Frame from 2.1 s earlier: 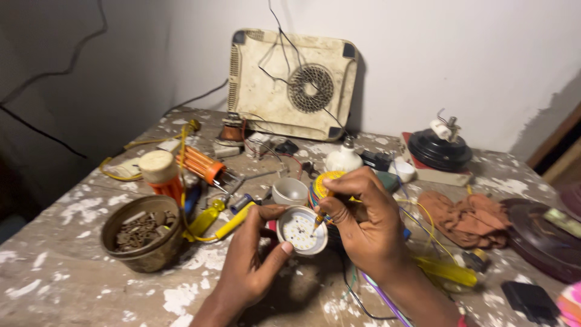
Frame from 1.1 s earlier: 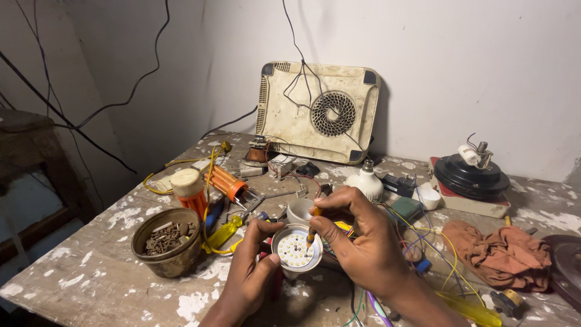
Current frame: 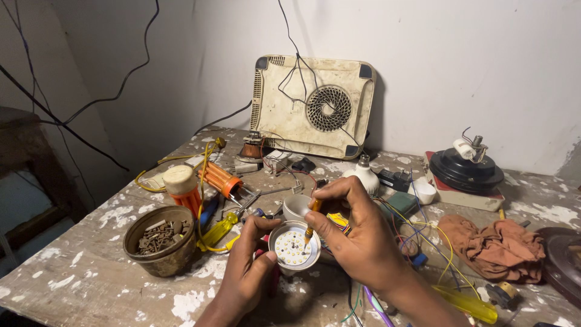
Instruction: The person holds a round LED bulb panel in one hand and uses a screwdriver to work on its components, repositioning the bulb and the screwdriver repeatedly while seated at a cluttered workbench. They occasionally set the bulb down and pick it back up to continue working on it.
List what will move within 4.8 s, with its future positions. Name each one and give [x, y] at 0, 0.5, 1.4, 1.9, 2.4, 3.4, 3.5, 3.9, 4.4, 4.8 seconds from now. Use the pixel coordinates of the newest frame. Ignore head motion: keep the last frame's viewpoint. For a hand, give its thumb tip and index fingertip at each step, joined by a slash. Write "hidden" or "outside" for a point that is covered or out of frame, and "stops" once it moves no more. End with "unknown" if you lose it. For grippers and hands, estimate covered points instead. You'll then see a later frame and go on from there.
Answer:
right hand: [309, 218]/[321, 199] [310, 220]/[322, 200] [313, 219]/[316, 195] [307, 218]/[309, 196] [305, 221]/[317, 193] [313, 222]/[314, 201] [310, 223]/[316, 199] [314, 223]/[317, 200] [317, 218]/[323, 196] [316, 214]/[325, 193]

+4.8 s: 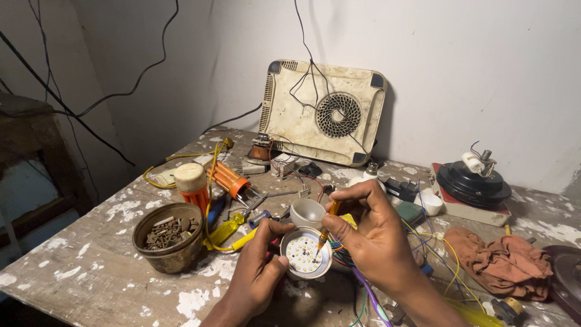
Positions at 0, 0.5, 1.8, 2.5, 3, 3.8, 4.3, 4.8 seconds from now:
right hand: [325, 219]/[335, 198] [323, 220]/[334, 196] [327, 218]/[333, 191] [323, 220]/[327, 191] [324, 219]/[324, 186] [323, 231]/[315, 223] [315, 259]/[319, 250] [338, 244]/[342, 246]

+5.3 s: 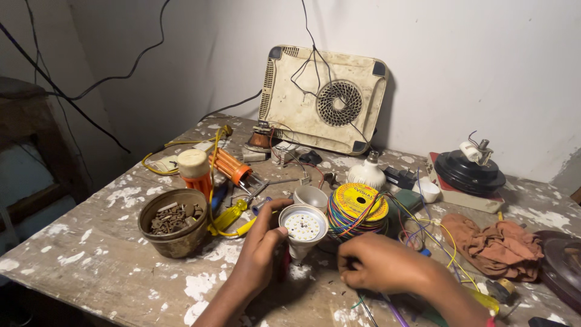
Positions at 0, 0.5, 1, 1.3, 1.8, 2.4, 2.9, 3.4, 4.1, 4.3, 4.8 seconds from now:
white LED bulb with exposed round panel: [302, 226] [302, 222] [314, 205] [331, 182] [333, 189] [339, 192] [338, 190] [338, 191] [342, 196] [343, 196] [339, 192]
small gold precision screwdriver: hidden hidden hidden hidden hidden hidden [424, 174] [396, 180] [397, 178] [401, 176] [407, 172]
left hand: [281, 231]/[290, 206] [280, 226]/[291, 206] [294, 220]/[299, 185] [299, 174]/[318, 160] [299, 180]/[318, 170] [356, 225]/[337, 164] [359, 223]/[332, 165] [361, 226]/[331, 164] [361, 235]/[335, 169] [361, 236]/[335, 168] [357, 233]/[330, 164]
right hand: [349, 280]/[350, 274] [338, 245]/[344, 236] [310, 235]/[328, 187] [323, 212]/[350, 164] [323, 217]/[352, 169] [333, 224]/[357, 171] [444, 162]/[414, 164] [393, 185]/[389, 176] [409, 167]/[398, 171] [416, 164]/[401, 172] [444, 155]/[418, 166]

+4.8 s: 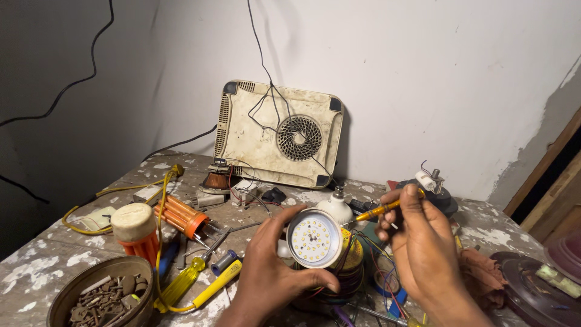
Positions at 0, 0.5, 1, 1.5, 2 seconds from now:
white LED bulb with exposed round panel: [314, 239] [316, 245] [323, 255] [326, 256] [322, 250]
small gold precision screwdriver: [380, 210] [343, 244] [348, 234] stops
left hand: [340, 287]/[301, 207] [336, 299]/[309, 211] [339, 309]/[319, 221] [340, 309]/[319, 221] [332, 298]/[314, 220]
right hand: [415, 190]/[391, 203] [325, 250]/[323, 221] [330, 242]/[334, 233] [336, 242]/[338, 232] [335, 242]/[338, 236]

